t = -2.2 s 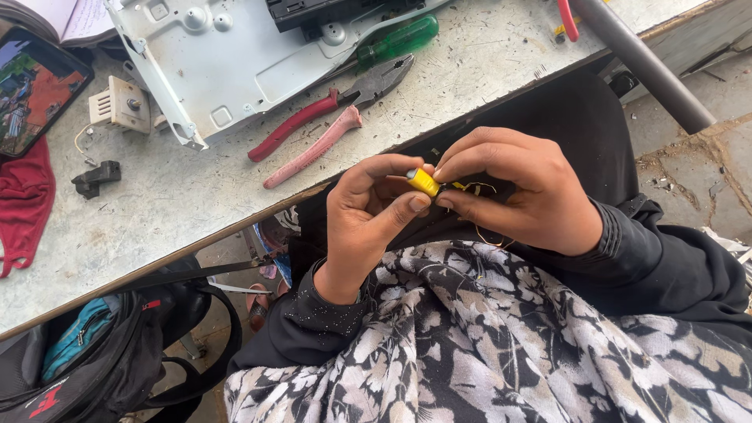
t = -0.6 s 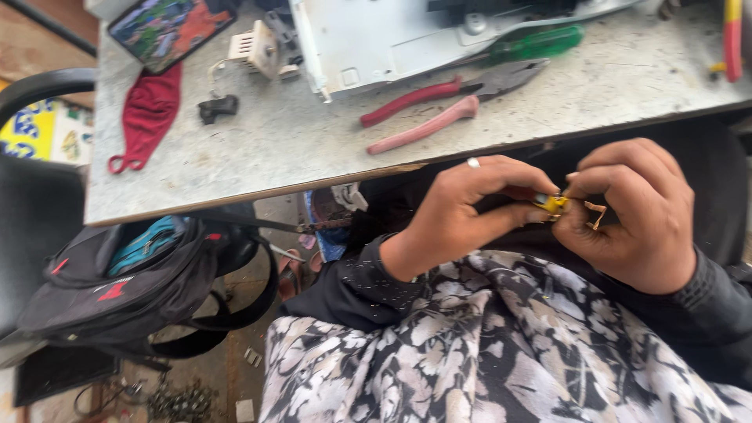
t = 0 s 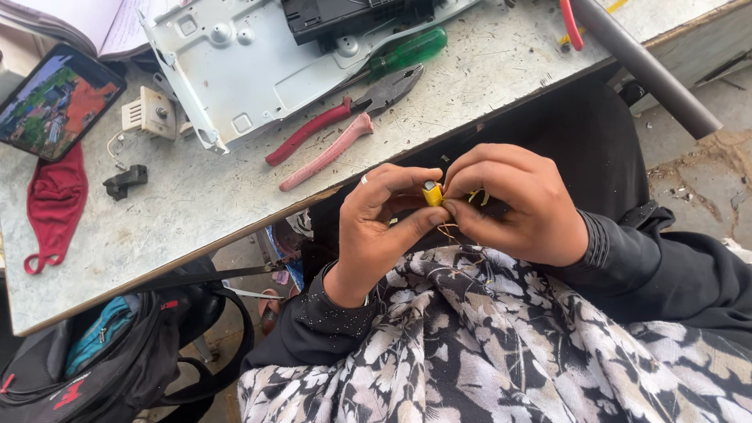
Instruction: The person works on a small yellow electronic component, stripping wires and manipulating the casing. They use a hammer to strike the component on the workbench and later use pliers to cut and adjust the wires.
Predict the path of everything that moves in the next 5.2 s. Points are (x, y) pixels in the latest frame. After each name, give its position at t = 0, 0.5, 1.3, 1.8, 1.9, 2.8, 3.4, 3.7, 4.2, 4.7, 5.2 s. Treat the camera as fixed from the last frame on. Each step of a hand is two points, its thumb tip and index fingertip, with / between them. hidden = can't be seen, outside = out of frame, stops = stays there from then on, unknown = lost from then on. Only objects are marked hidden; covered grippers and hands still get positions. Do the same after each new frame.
small yellow transformer coil: (432, 194) (433, 192) (436, 191) (426, 191) (426, 192) (426, 192) (432, 191) (432, 188) (433, 187) (419, 175) (426, 187)
bright yellow tape strip: hidden hidden hidden (449, 186) (450, 186) (452, 183) (454, 183) (449, 190) (465, 166) (443, 201) (470, 190)
left hand: (441, 214)/(435, 176) (445, 213)/(435, 174) (444, 209)/(437, 173) (425, 204)/(432, 171) (422, 203)/(434, 172) (430, 208)/(420, 178) (432, 208)/(430, 177) (439, 206)/(434, 172) (434, 201)/(439, 170) (427, 188)/(426, 162) (436, 203)/(433, 173)
right hand: (451, 207)/(458, 191) (455, 202)/(459, 187) (453, 192)/(464, 178) (473, 173)/(474, 165) (476, 170)/(476, 161) (450, 199)/(454, 181) (455, 193)/(460, 177) (451, 196)/(457, 180) (464, 176)/(464, 167) (438, 209)/(439, 163) (447, 187)/(453, 172)

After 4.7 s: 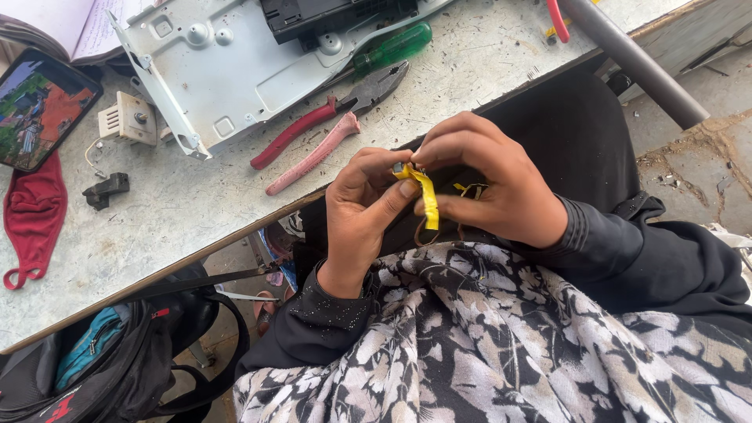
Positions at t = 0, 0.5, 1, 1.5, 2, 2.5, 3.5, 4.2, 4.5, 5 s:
small yellow transformer coil: (403, 172) (411, 183) (421, 184) (399, 182) (403, 171) (406, 171) (421, 184) (421, 193) (426, 203) (423, 204)
bright yellow tape strip: (429, 197) (456, 185) (450, 185) (456, 143) (469, 139) (481, 142) hidden hidden (452, 166) (452, 166)
left hand: (412, 185)/(410, 158) (422, 200)/(418, 169) (427, 199)/(416, 165) (394, 182)/(401, 158) (398, 172)/(404, 153) (395, 169)/(410, 148) (415, 193)/(417, 167) (420, 207)/(409, 179) (424, 221)/(413, 191) (414, 214)/(417, 187)
right hand: (423, 205)/(423, 159) (433, 183)/(437, 168) (431, 185)/(440, 168) (458, 148)/(450, 146) (468, 141)/(469, 137) (480, 132)/(460, 127) (450, 189)/(440, 177) (470, 215)/(463, 195) (471, 221)/(465, 200) (444, 210)/(432, 197)

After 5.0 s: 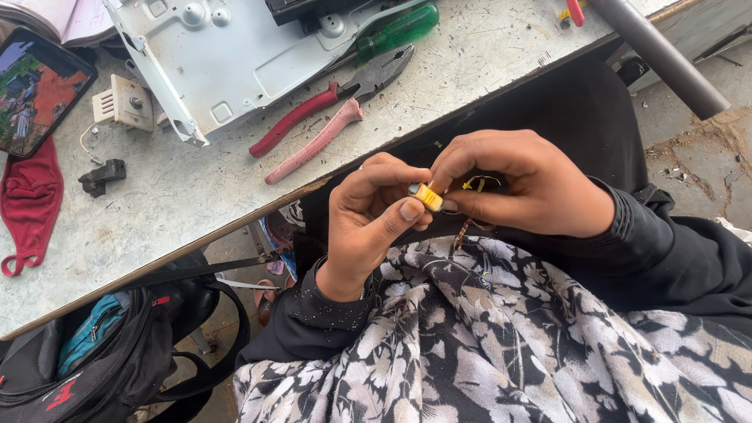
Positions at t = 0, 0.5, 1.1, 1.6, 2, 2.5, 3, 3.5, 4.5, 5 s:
small yellow transformer coil: (428, 197) (420, 194) (425, 197) (416, 190) (421, 187) (419, 194) (422, 192) (420, 188) (423, 190) (418, 178)
left hand: (417, 208)/(421, 180) (417, 209)/(406, 181) (424, 211)/(412, 183) (411, 206)/(401, 170) (416, 199)/(422, 173) (419, 207)/(415, 182) (424, 204)/(418, 176) (419, 200)/(417, 173) (410, 203)/(406, 187) (416, 189)/(408, 161)
right hand: (449, 204)/(437, 190) (457, 192)/(439, 176) (454, 196)/(444, 177) (440, 209)/(432, 175) (455, 194)/(436, 175) (451, 197)/(434, 175) (441, 220)/(445, 194) (440, 202)/(441, 172) (446, 209)/(424, 170) (436, 191)/(416, 161)

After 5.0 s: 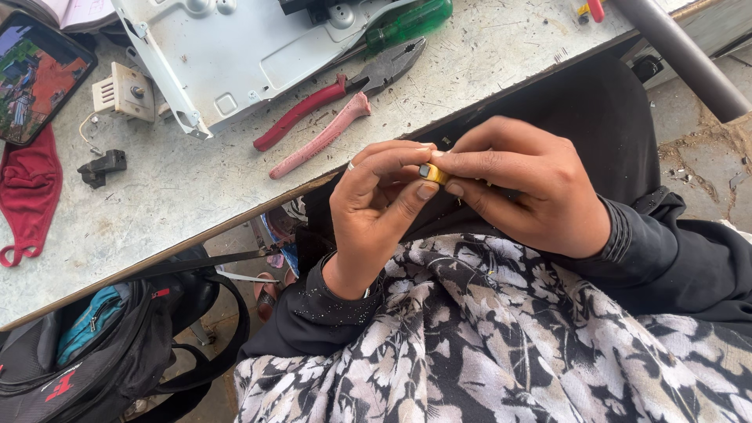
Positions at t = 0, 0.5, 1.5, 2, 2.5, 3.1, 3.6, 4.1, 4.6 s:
left hand: (430, 185)/(424, 156) (438, 193)/(432, 169) (437, 186)/(436, 171) (441, 187)/(430, 171) (438, 174)/(434, 156) (447, 185)/(437, 149) (434, 181)/(441, 153) (446, 192)/(444, 157) (437, 188)/(451, 156)
right hand: (451, 188)/(432, 157) (457, 189)/(454, 167) (461, 185)/(463, 163) (464, 180)/(464, 161) (456, 168)/(462, 154) (458, 171)/(461, 164) (468, 165)/(467, 167) (460, 175)/(463, 173) (488, 154)/(477, 164)

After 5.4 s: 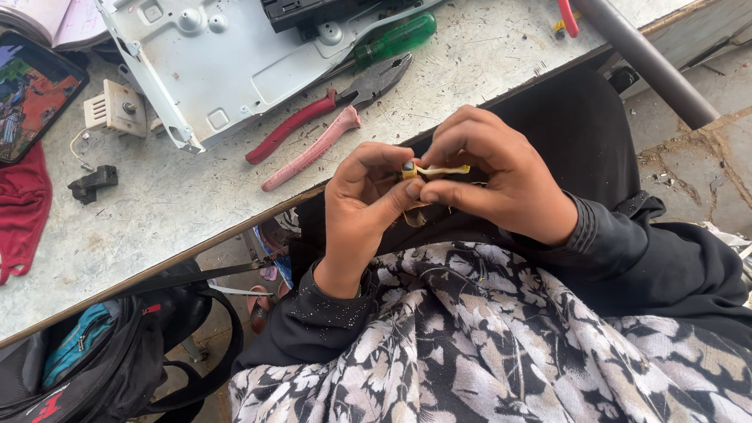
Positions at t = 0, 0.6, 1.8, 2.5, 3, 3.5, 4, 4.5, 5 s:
small yellow transformer coil: (410, 173) (412, 161) (445, 204) (418, 181) (436, 190) (414, 185) (411, 195) (423, 205) (415, 209)
pale yellowish tape strip: (443, 170) (452, 160) (471, 155) hidden hidden hidden hidden hidden hidden
left hand: (417, 185)/(407, 159) (396, 168)/(404, 149) (443, 221)/(449, 199) (418, 187)/(408, 169) (433, 220)/(424, 174) (417, 201)/(410, 177) (418, 211)/(408, 182) (426, 211)/(419, 193) (421, 220)/(411, 197)
right hand: (430, 198)/(433, 163) (446, 169)/(456, 170) (487, 130)/(489, 140) (445, 189)/(429, 146) (458, 191)/(439, 174) (443, 194)/(434, 174) (440, 202)/(430, 183) (445, 206)/(441, 186) (449, 212)/(437, 195)

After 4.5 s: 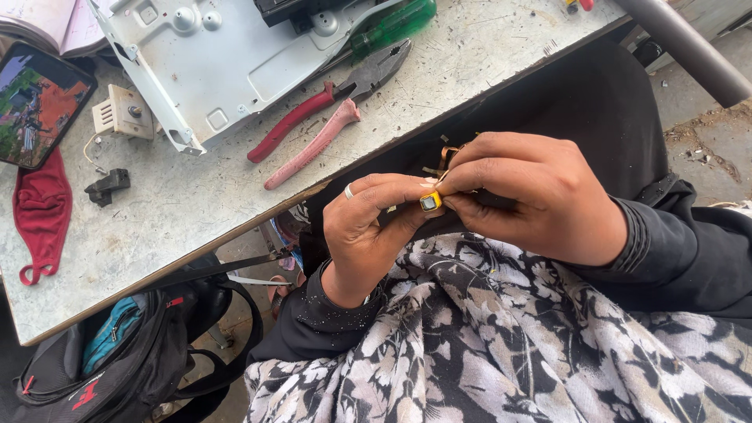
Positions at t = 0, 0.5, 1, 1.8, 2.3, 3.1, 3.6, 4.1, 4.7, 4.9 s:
small yellow transformer coil: (430, 201) (421, 205) (432, 200) (428, 185) (438, 179) (432, 179) (438, 178) (426, 166) stops
left hand: (434, 207)/(425, 188) (428, 216)/(418, 192) (440, 212)/(430, 187) (426, 189)/(419, 167) (436, 187)/(424, 168) (433, 195)/(423, 174) (435, 188)/(432, 169) (429, 183)/(422, 163) (420, 181)/(420, 165) (419, 181)/(420, 164)
right hand: (452, 202)/(447, 181) (456, 208)/(443, 191) (452, 194)/(447, 179) (450, 182)/(462, 168) (443, 190)/(456, 172) (451, 188)/(451, 171) (462, 172)/(463, 162) (452, 164)/(464, 150) (449, 182)/(446, 175) (440, 191)/(434, 184)

